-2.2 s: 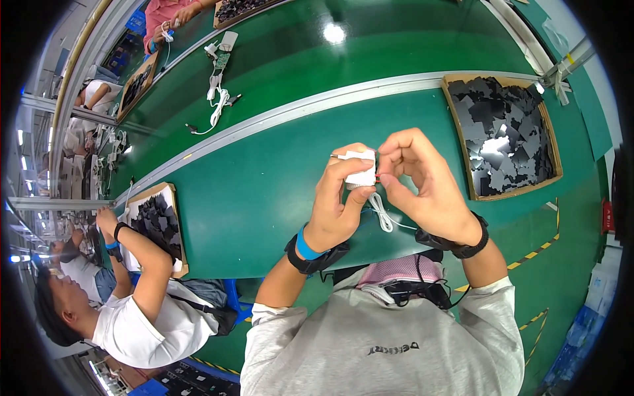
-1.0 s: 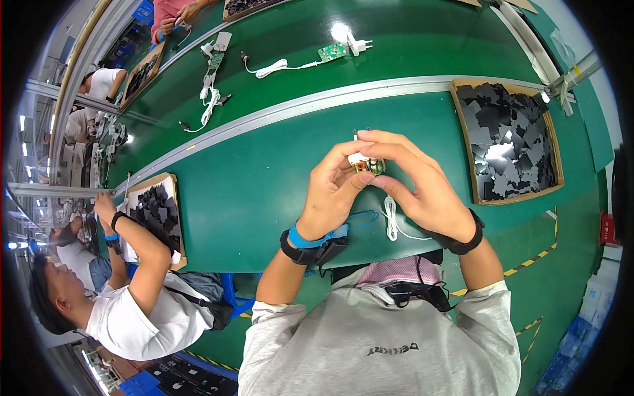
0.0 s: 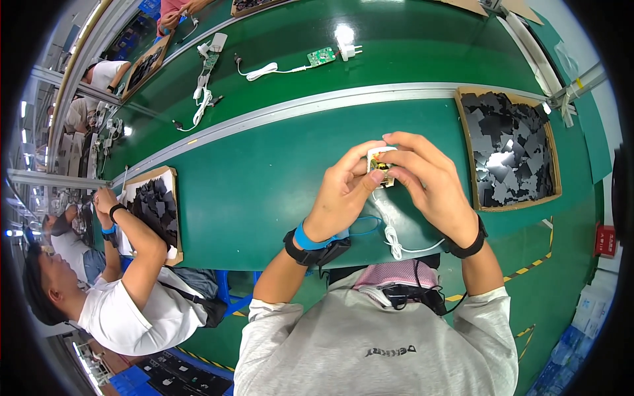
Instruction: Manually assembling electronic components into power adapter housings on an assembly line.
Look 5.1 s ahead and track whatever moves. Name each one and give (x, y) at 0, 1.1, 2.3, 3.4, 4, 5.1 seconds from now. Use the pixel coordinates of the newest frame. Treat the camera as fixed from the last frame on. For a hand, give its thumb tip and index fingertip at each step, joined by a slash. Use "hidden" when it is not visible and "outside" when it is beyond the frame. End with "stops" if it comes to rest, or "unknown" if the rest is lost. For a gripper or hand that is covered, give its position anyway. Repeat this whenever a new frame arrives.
white power adapter with circuit board and cable: (381, 165) (365, 83) (234, 38) stops
white power adapter with circuit board and cable: (338, 52) (338, 52) (335, 196) (401, 219) (313, 292) (373, 164)
left hand: (382, 172)/(383, 143) (366, 98)/(361, 65) (323, 218)/(313, 213) (390, 217)/(405, 183) (308, 271)/(308, 217) (371, 166)/(377, 139)
right hand: (396, 172)/(388, 155) (451, 214)/(447, 197) (369, 216)/(358, 174) (423, 191)/(419, 176) (483, 182)/(488, 144) (440, 158)/(444, 142)

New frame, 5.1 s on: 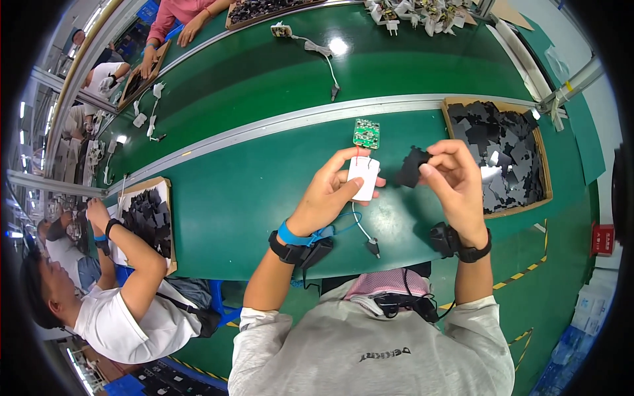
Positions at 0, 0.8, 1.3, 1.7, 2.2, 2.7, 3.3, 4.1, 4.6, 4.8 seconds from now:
white power adapter with circuit board and cable: (363, 176) (361, 185) (360, 184) (349, 177) (352, 186) (363, 178) (362, 180) (369, 180) (357, 177) (357, 180)
black insulating sheet: (412, 167) (362, 185) (353, 185) (353, 178) (353, 168) hidden hidden hidden hidden hidden
left hand: (361, 178)/(366, 151) (364, 180)/(373, 162) (359, 183)/(369, 170) (348, 169)/(355, 153) (347, 171)/(355, 147) (347, 170)/(367, 149) (345, 167)/(369, 155) (355, 176)/(373, 163) (353, 176)/(369, 162) (343, 172)/(367, 160)
right hand: (427, 169)/(431, 153) (393, 183)/(378, 165) (404, 189)/(390, 172) (370, 210)/(355, 191) (371, 208)/(355, 195) (383, 191)/(367, 176) (375, 195)/(359, 181) (386, 177)/(380, 154) (374, 174)/(377, 154) (376, 174)/(376, 157)

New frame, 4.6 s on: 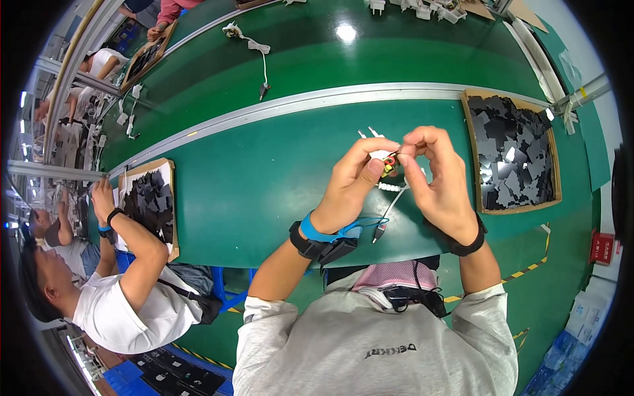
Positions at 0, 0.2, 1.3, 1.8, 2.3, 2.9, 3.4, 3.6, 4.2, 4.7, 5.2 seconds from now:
white power adapter with circuit board and cable: (384, 161) (385, 165) (373, 154) (373, 159) (374, 160) (371, 149) (375, 152) (379, 156) (361, 144) stops
left hand: (381, 160)/(396, 147) (371, 155)/(395, 145) (383, 166)/(380, 131) (391, 181)/(393, 157) (386, 178)/(384, 147) (376, 159)/(374, 133) (381, 165)/(376, 133) (384, 167)/(380, 133) (360, 155)/(347, 129) stops
right hand: (402, 160)/(406, 138) (403, 160)/(406, 141) (400, 168)/(401, 146) (398, 169)/(407, 137) (385, 162)/(389, 118) (390, 165)/(382, 141) (398, 167)/(393, 149) (395, 171)/(389, 151) (381, 179)/(384, 137) (386, 174)/(388, 151) (385, 177)/(388, 160)

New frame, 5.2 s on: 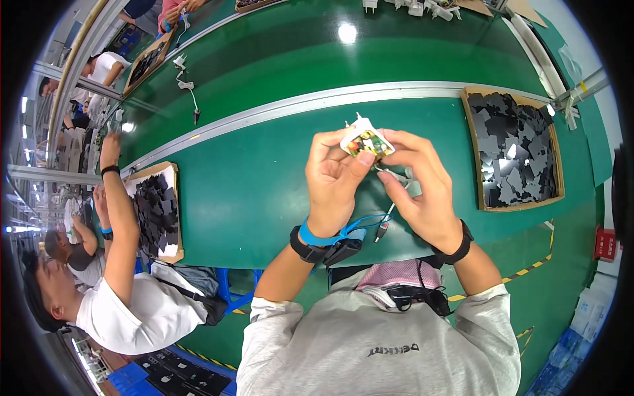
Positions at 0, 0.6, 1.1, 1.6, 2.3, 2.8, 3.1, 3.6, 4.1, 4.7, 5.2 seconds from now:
white power adapter with circuit board and cable: (367, 143) (372, 145) (381, 145) (405, 136) (356, 136) (356, 28) (331, 5) stops
white power adapter with circuit board and cable: hidden hidden hidden outside outside outside outside (286, 13) (427, 290) (435, 183) (392, 179)
left hand: (363, 153)/(347, 130) (375, 159)/(357, 135) (384, 168)/(365, 147) (408, 165)/(398, 141) (359, 143)/(353, 115) (352, 33)/(347, 24) (302, 45)/(290, 27) (295, 46)/(290, 49) (411, 220)/(413, 203) (414, 201)/(427, 155) (397, 188)/(413, 157)
right hand: (387, 176)/(389, 159) (388, 175)/(395, 170) (401, 170)/(405, 167) (421, 165)/(427, 164) (420, 209)/(414, 179) (497, 169)/(500, 136) (454, 220)/(454, 199) (426, 232)/(421, 213) (449, 223)/(454, 192) (446, 168)/(440, 130) (443, 150)/(440, 111)

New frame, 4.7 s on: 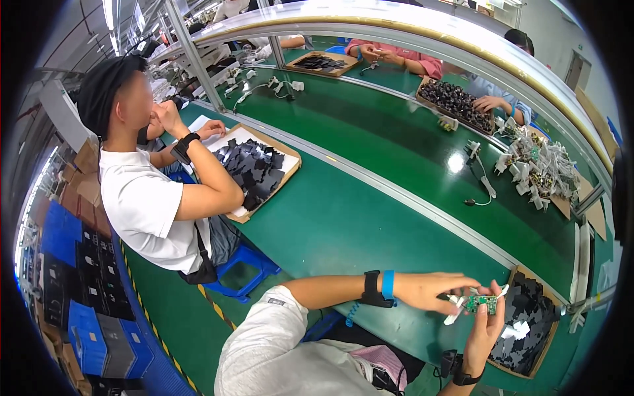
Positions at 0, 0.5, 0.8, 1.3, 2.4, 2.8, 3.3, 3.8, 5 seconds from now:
white power adapter with circuit board and cable: (479, 304) (459, 290) (446, 298) (450, 265) (440, 266) (439, 266) (439, 265) (437, 266) (441, 272)
black insulating sheet: hidden hidden hidden hidden hidden hidden hidden (547, 307) (503, 326)
left hand: (451, 314)/(475, 292) (446, 301)/(466, 289) (443, 307)/(467, 300) (449, 272)/(465, 258) (445, 273)/(458, 263) (445, 272)/(458, 262) (445, 272)/(458, 263) (444, 273)/(457, 263) (444, 284)/(461, 271)
right hand: (481, 305)/(491, 282) (488, 292)/(499, 270) (494, 307)/(494, 293) (501, 330)/(506, 317) (505, 337)/(514, 316) (508, 331)/(515, 312) (526, 320)/(532, 310) (540, 316)/(541, 315) (501, 326)/(509, 316)

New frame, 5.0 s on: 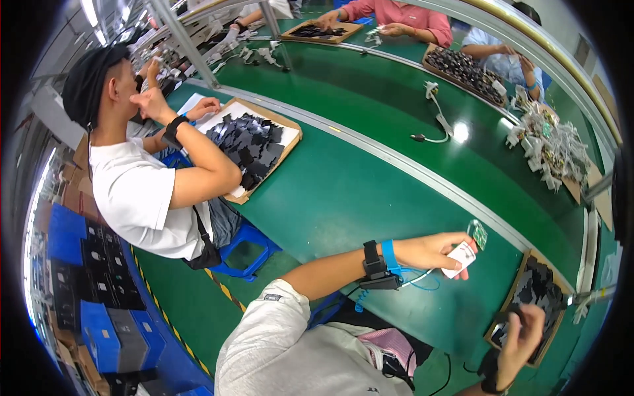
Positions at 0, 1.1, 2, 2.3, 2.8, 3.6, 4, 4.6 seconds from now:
black insulating sheet: (515, 313) (455, 252) (458, 243) (459, 239) (457, 251) hidden hidden hidden
left hand: (459, 268)/(475, 253) (460, 256)/(469, 244) (454, 255)/(462, 251) (460, 243)/(470, 234) (465, 241)/(476, 241) (467, 236)/(475, 239) (470, 243)/(479, 242) (470, 260)/(478, 252)
right hand: (513, 313)/(521, 303) (467, 259)/(469, 248) (461, 282)/(464, 263) (451, 280)/(459, 265) (469, 274)/(476, 258) (463, 271)/(469, 252) (472, 270)/(479, 257) (478, 265)/(490, 253)

